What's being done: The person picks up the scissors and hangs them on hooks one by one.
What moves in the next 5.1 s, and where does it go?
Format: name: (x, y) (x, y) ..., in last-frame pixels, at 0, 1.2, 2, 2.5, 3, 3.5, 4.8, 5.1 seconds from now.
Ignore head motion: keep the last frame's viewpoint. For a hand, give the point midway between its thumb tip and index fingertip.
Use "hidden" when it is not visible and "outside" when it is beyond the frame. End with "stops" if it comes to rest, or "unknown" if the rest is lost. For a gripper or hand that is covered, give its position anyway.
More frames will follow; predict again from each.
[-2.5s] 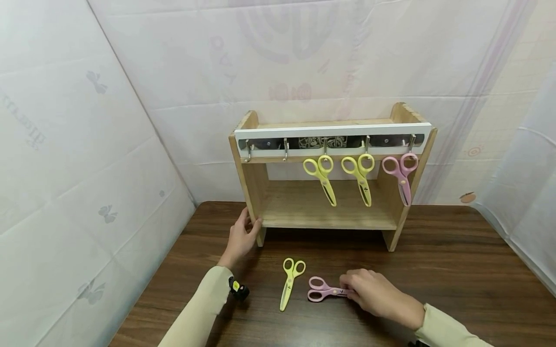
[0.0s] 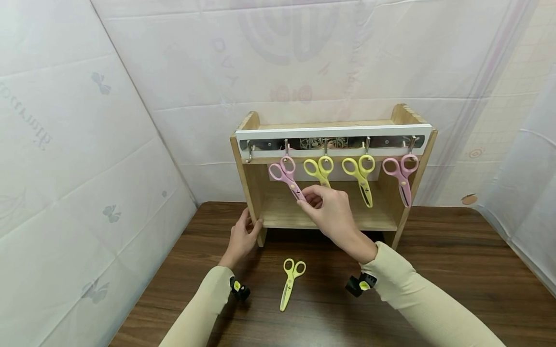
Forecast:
right hand: (291, 200) (288, 201) (288, 202) (287, 203) (291, 221) (284, 256) (277, 285) (281, 285)

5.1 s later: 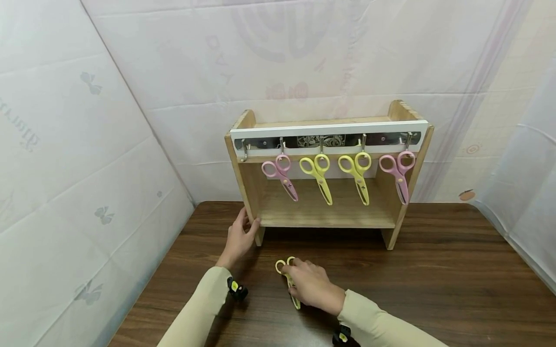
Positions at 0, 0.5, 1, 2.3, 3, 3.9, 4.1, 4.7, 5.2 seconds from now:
yellow scissors: (289, 280) (288, 279) (288, 278) (291, 275) (288, 272) (254, 211) (249, 192) (246, 181) (248, 180)
right hand: (279, 284) (287, 285) (289, 280) (294, 284) (297, 275) (260, 216) (253, 204) (247, 194) (249, 194)

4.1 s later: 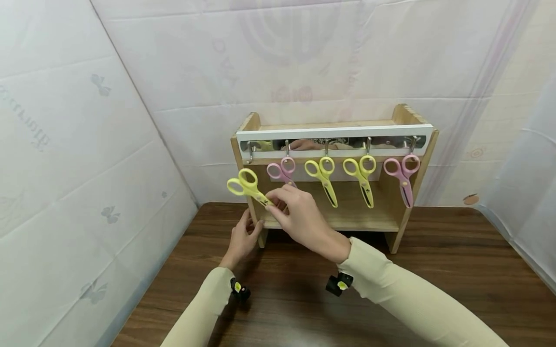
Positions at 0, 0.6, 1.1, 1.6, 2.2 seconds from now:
yellow scissors: (255, 193) (253, 182) stops
right hand: (259, 206) (252, 196) stops

